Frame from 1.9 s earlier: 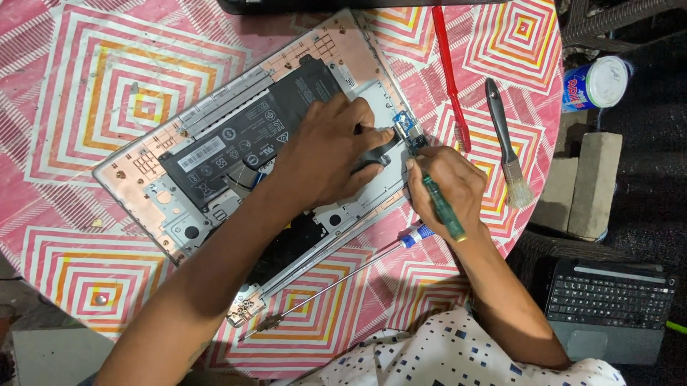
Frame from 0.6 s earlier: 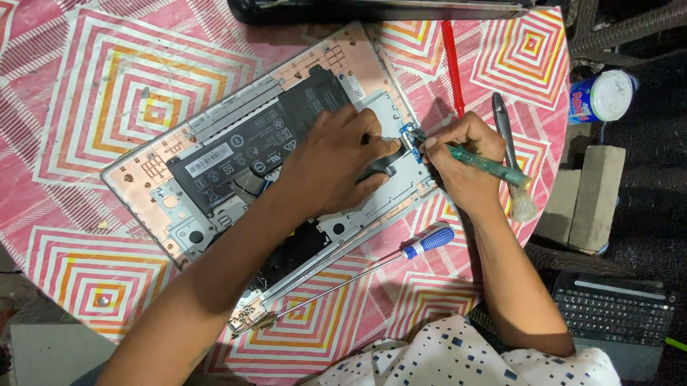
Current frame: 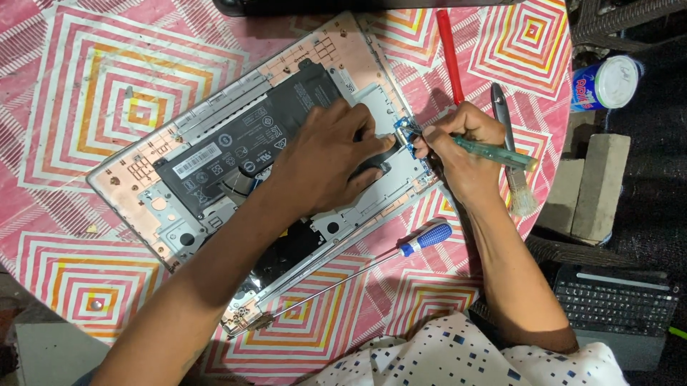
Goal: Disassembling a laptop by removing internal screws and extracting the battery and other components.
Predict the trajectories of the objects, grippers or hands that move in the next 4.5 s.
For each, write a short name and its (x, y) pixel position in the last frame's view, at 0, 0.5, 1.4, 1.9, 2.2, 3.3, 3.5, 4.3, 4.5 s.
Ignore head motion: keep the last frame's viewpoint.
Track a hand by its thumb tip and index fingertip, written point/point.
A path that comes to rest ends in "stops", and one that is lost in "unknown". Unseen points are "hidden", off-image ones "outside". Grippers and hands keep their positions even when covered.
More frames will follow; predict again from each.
green tester screwdriver: (483, 151) (478, 152) (452, 201) (426, 215) (425, 215) (456, 205) (463, 205) (461, 206) (455, 207)
black ribbon cable: (378, 161) (378, 163) (377, 161) (377, 163) (376, 161) (394, 143) (396, 141) (404, 120) (407, 112)
left hand: (378, 176)/(386, 145) (378, 175)/(387, 145) (378, 173)/(386, 145) (376, 173)/(383, 146) (377, 174)/(384, 145) (373, 166)/(379, 144) (380, 158)/(380, 158) (391, 120)/(414, 104) (422, 119)/(425, 95)
right hand: (426, 125)/(436, 139) (420, 127)/(431, 139) (413, 157)/(423, 170) (417, 155)/(411, 195) (411, 159)/(415, 181) (422, 170)/(423, 165) (432, 178)/(428, 162) (431, 179)/(432, 172) (424, 181)/(427, 173)

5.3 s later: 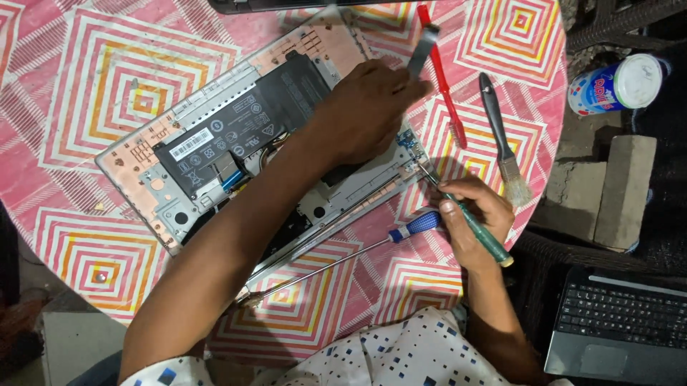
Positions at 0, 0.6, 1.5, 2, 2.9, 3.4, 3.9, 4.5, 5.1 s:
green tester screwdriver: (468, 220) (519, 253) (507, 248) (516, 245) (513, 245) (501, 255) (536, 237) (420, 167) (404, 179)
long blue-handled screwdriver: (346, 258) (346, 258) (346, 258) (346, 258) (346, 258) (346, 258) (346, 258) (346, 258) (383, 254)
black ribbon cable: (422, 54) (443, 85) (463, 103) (410, 108) (400, 103) stops
left hand: (398, 118)/(425, 91) (425, 99)/(450, 98) (431, 114)/(471, 100) (421, 82)/(445, 84) (406, 77)/(401, 81) (398, 81)/(393, 82) (366, 80)/(395, 76) (296, 273)/(307, 263) (352, 284)/(349, 272)
right hand: (445, 200)/(443, 191) (479, 217)/(468, 206) (481, 211)/(471, 203) (478, 213)/(469, 202) (476, 215)/(468, 203) (473, 217)/(470, 202) (479, 197)/(481, 191) (429, 124)/(439, 125) (441, 236)/(433, 213)

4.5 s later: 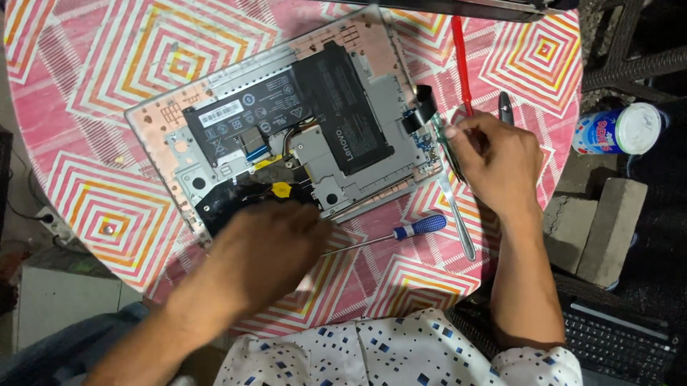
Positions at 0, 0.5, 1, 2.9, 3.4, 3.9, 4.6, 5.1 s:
green tester screwdriver: (452, 155) (440, 188) stops
long blue-handled screwdriver: (360, 246) (384, 250) (603, 173) (537, 121) (561, 109) (555, 115) (550, 106) (550, 112)
left hand: (304, 250)/(316, 242) (356, 269)/(353, 259) (522, 182)/(504, 181) (478, 135)/(453, 140) (480, 143)/(474, 133) (489, 149)/(464, 123) (472, 173)/(455, 112) (455, 142)/(431, 144)
right hand: (450, 129)/(458, 132) (445, 237)/(439, 215) outside unknown

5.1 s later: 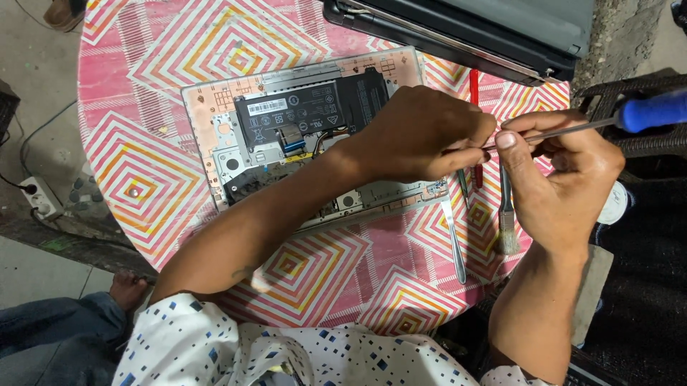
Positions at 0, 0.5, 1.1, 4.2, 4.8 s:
long blue-handled screwdriver: (564, 131) (566, 152) (577, 157) (501, 142) (508, 142)
left hand: (479, 154)/(461, 151) (398, 152)/(409, 152) (446, 157)/(443, 157) (397, 176)/(367, 173) (400, 180)/(372, 173)
right hand: (504, 125)/(509, 130) (617, 136)/(582, 148) (619, 147)/(579, 154) unknown

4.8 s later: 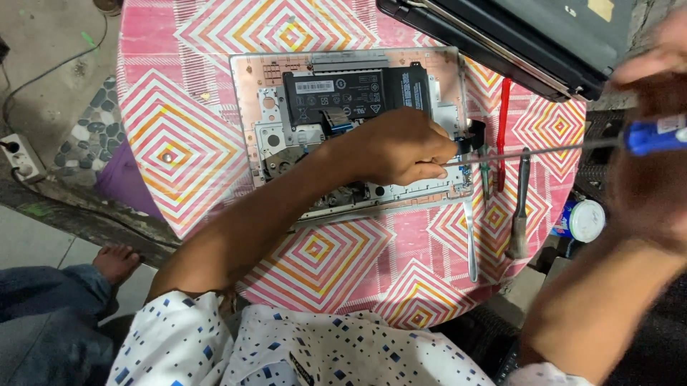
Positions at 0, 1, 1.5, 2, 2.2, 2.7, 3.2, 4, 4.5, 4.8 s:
long blue-handled screwdriver: (564, 149) (552, 144) (560, 159) (573, 167) (576, 167) (574, 166) (570, 165) (553, 156) (514, 169) (518, 146)
left hand: (443, 175)/(419, 166) (447, 171)/(440, 160) (452, 192)/(436, 147) (404, 178)/(412, 168) (416, 170)/(393, 167) (456, 155)/(431, 159) (378, 34)/(362, 52) (329, 70)/(326, 66) (318, 60)/(303, 83) (332, 72)/(321, 83)

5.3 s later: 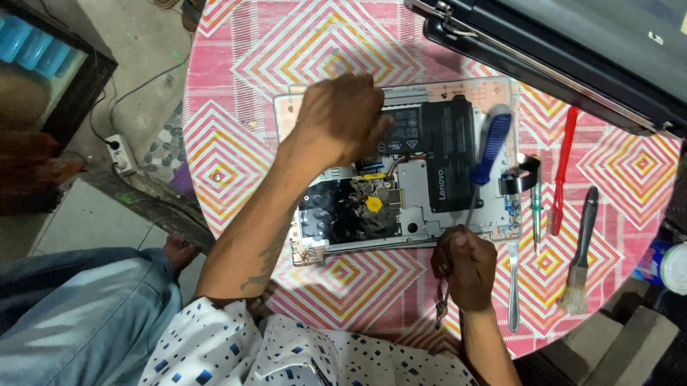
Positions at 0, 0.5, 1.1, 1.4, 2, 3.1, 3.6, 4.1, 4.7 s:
long blue-handled screwdriver: (469, 214) (469, 212) (463, 212) (465, 210) (459, 211) (467, 215) (471, 214) (466, 212) (395, 136)
black Lenovo laptop battery: (419, 131) (419, 131) (419, 131) (419, 131) (424, 126) (431, 122) (432, 124) (431, 125) (422, 124)
left hand: (389, 119)/(369, 123) (393, 91)/(364, 125) (328, 66)/(306, 102) (334, 86)/(306, 114) (337, 111)/(322, 115) (377, 114)/(374, 112) (395, 112)/(388, 124) (389, 111)/(395, 116) (381, 113)/(386, 109)
right hand: (459, 238)/(449, 270) (456, 238)/(443, 262) (452, 238)/(438, 259) (452, 239)/(436, 261) (456, 232)/(438, 265) (462, 232)/(445, 261) (463, 232)/(446, 261) (455, 230)/(440, 258) (398, 176)/(403, 145)

